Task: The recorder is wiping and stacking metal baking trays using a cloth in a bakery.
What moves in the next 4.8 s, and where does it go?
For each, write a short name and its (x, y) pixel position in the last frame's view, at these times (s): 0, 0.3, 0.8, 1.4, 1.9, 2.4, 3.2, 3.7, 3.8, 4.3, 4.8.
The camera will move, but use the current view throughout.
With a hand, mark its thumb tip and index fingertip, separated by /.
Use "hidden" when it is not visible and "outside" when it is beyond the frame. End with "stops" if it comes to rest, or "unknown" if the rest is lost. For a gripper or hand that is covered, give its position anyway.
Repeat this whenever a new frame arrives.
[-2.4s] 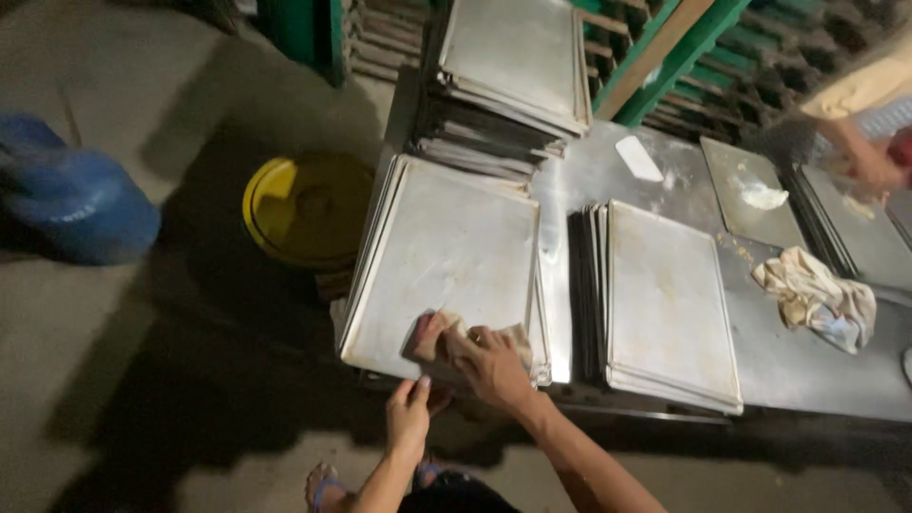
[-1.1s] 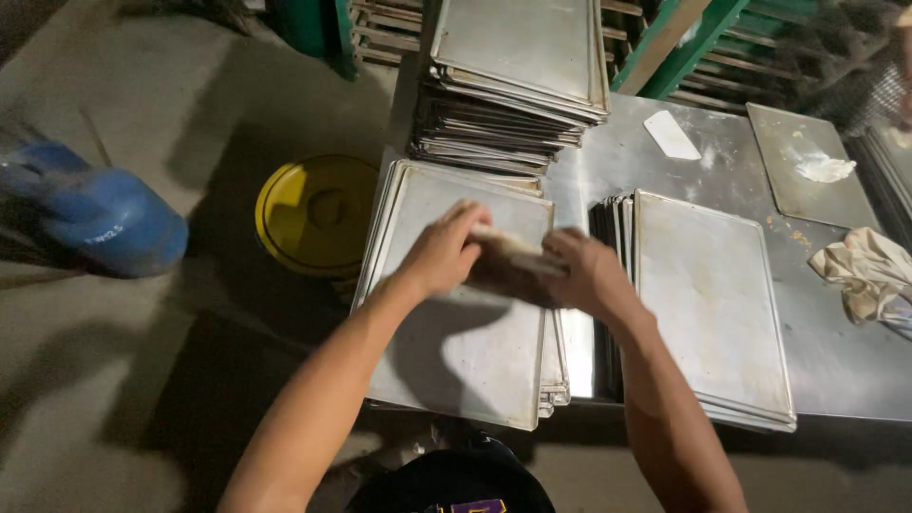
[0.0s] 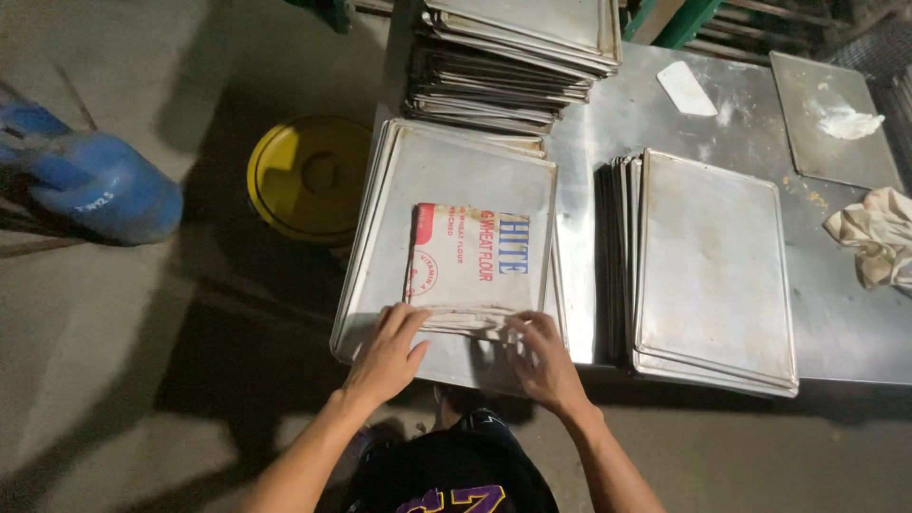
printed flour sack cloth: (473, 268) (471, 272) (462, 280) (500, 190) (480, 270) (484, 264) (487, 254) (485, 243) (483, 242) (485, 237) (489, 235)
left hand: (428, 348)/(431, 320) (433, 328)/(436, 314) (445, 246)/(438, 216) (459, 176)/(459, 166) (440, 330)/(444, 318) (440, 299)/(432, 297) (451, 283)/(450, 279) (460, 285)/(461, 273) (455, 272)/(461, 262) (461, 278)/(471, 258) (478, 252)/(472, 248)
right hand: (505, 357)/(497, 334) (508, 336)/(500, 322) (518, 239)/(538, 207) (544, 199)/(547, 182) (518, 337)/(514, 321) (504, 318)/(497, 301) (498, 298)/(494, 282) (493, 273)/(489, 258) (489, 266)/(491, 253) (495, 268)/(485, 256) (493, 260)/(493, 244)

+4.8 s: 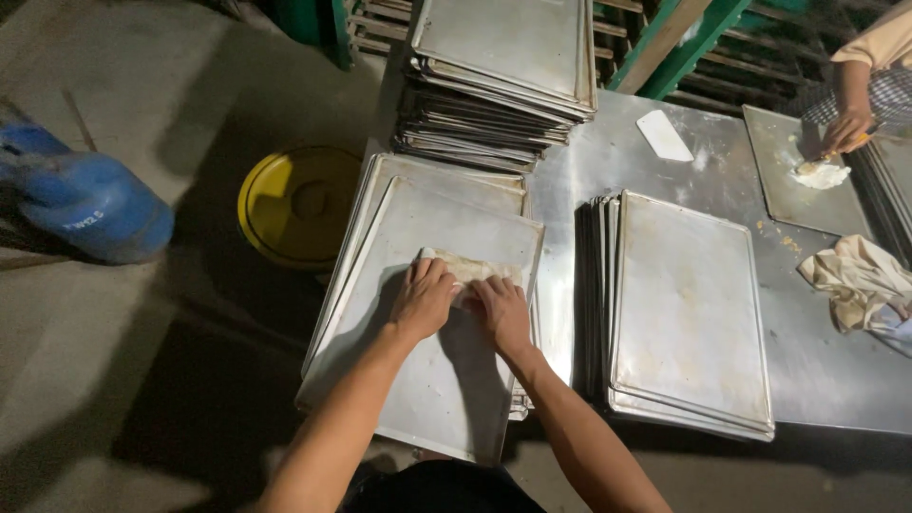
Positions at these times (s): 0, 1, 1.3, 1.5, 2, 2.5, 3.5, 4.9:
printed flour sack cloth: (469, 274) (461, 273) (427, 272) (429, 281) (430, 297) (416, 319) (442, 312) (450, 356)
left hand: (458, 290)/(452, 285) (448, 274)/(440, 253) (442, 263)/(427, 257) (443, 273)/(442, 264) (425, 276)/(407, 259) (386, 289)/(392, 273) (427, 329)/(439, 256) (385, 424)/(388, 409)
right hand: (473, 297)/(473, 282) (481, 290)/(481, 266) (441, 307)/(452, 287) (435, 315)/(452, 282) (455, 288)/(454, 297) (440, 310)/(433, 298) (461, 331)/(443, 314) (448, 411)/(419, 375)

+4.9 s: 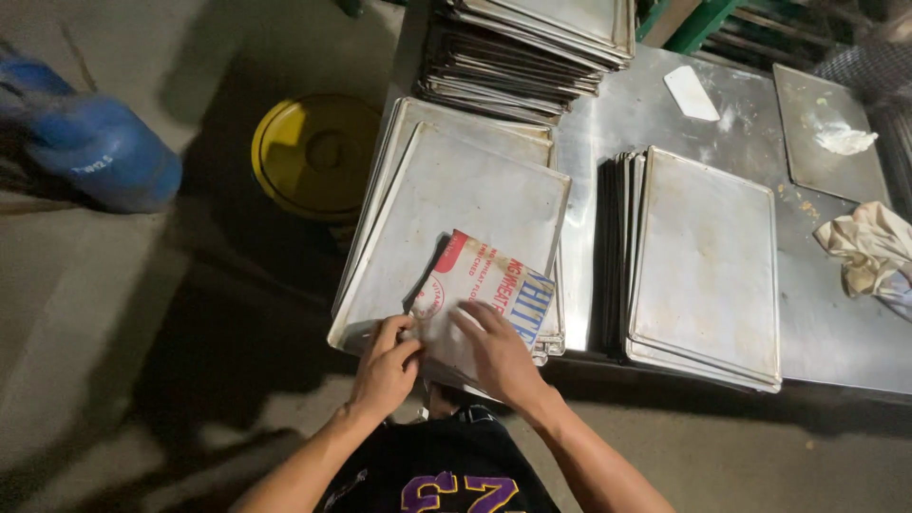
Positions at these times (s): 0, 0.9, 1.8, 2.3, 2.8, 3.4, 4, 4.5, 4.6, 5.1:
printed flour sack cloth: (482, 296) (454, 260) (468, 269) (474, 267) (469, 259) (472, 248) (474, 233) (473, 226) stops
left hand: (415, 360)/(417, 346) (418, 261)/(411, 239) (432, 321)/(431, 310) (434, 291)/(426, 292) (438, 294)/(438, 292) (446, 273)/(447, 274) (450, 262)/(458, 249) (464, 251)/(463, 235) (461, 240)/(461, 225) (460, 215)/(460, 214)
right hand: (480, 348)/(453, 312) (476, 236)/(465, 212) (511, 332)/(504, 311) (507, 312)/(512, 305) (494, 308)/(479, 285) (482, 301)/(476, 276) (483, 267)/(477, 247) (475, 244)/(474, 229) (475, 233)/(478, 220) (470, 235)/(471, 212)

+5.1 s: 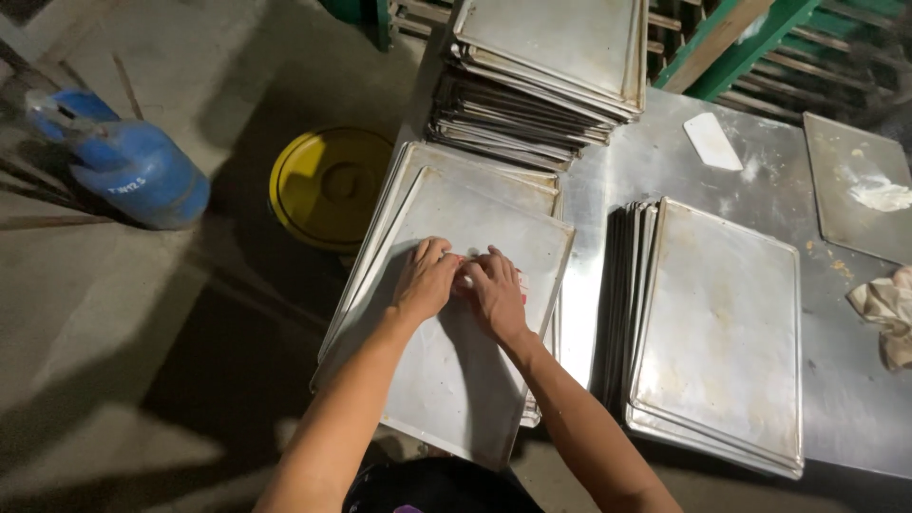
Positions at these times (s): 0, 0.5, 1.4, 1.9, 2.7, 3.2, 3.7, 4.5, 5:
printed flour sack cloth: (467, 274) (460, 257) (374, 265) (393, 291) (421, 399) (518, 200) (393, 366) (408, 207) (390, 393)
metal baking tray: (450, 311) (450, 311) (450, 311) (450, 311) (435, 291) (438, 300) (441, 299) (423, 304) (430, 291)
left hand: (455, 265)/(455, 263) (452, 244)/(449, 245) (308, 236)/(267, 224) (139, 300)/(124, 291) (394, 398)/(392, 379) (386, 407)/(379, 391) (387, 416)/(372, 397) (383, 400)/(325, 379) (385, 399)/(348, 366)
right hand: (464, 286)/(464, 264) (459, 269)/(462, 252) (379, 247)/(377, 270) (400, 301)/(404, 293) (417, 417)/(426, 394) (517, 212)/(518, 184) (393, 382)/(377, 353) (392, 208)/(402, 189) (387, 412)/(388, 371)

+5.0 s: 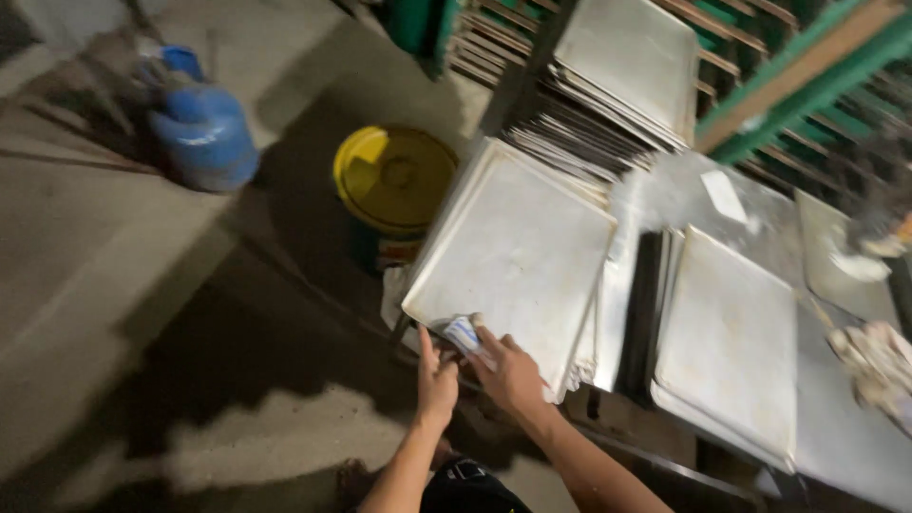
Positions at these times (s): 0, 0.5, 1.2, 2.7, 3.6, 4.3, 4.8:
printed flour sack cloth: (477, 343) (637, 468) (661, 395) (542, 206) (609, 407) outside (746, 443)
metal baking tray: (513, 271) (522, 270) (557, 245) (520, 331) (616, 318) (814, 425) (765, 346)
left hand: (457, 357)/(425, 325) (430, 368)/(400, 340) (538, 325)/(538, 324) (478, 392)/(468, 375) (526, 380)/(603, 365) (379, 383)/(392, 379) unknown
right hand: (473, 359)/(478, 325) (635, 459)/(638, 455) (671, 384)/(687, 375) (538, 212)/(547, 201) (543, 444)/(601, 398) outside (751, 415)/(745, 426)

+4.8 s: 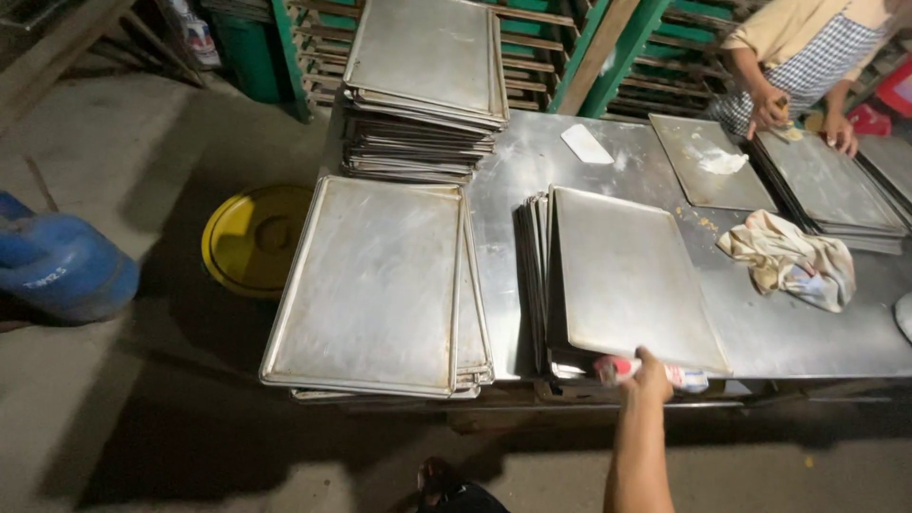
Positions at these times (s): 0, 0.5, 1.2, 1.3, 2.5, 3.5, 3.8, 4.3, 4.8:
printed flour sack cloth: (650, 375) (733, 410) (347, 376) (341, 388) (400, 239) (347, 330) (322, 378) (324, 233) (331, 206)
metal baking tray: (631, 278) (608, 273) stops
metal baking tray: (372, 282) (372, 282) (372, 288) (372, 287) (366, 321) (380, 305) (379, 295) (380, 324) (383, 322)
right hand: (643, 347)/(646, 358) (712, 380)/(714, 394) (349, 391)/(349, 358) (338, 408)/(344, 370) (395, 249)/(401, 229) (352, 345)/(338, 311) (319, 393)/(301, 361) (315, 240)/(314, 215) (317, 210)/(323, 193)

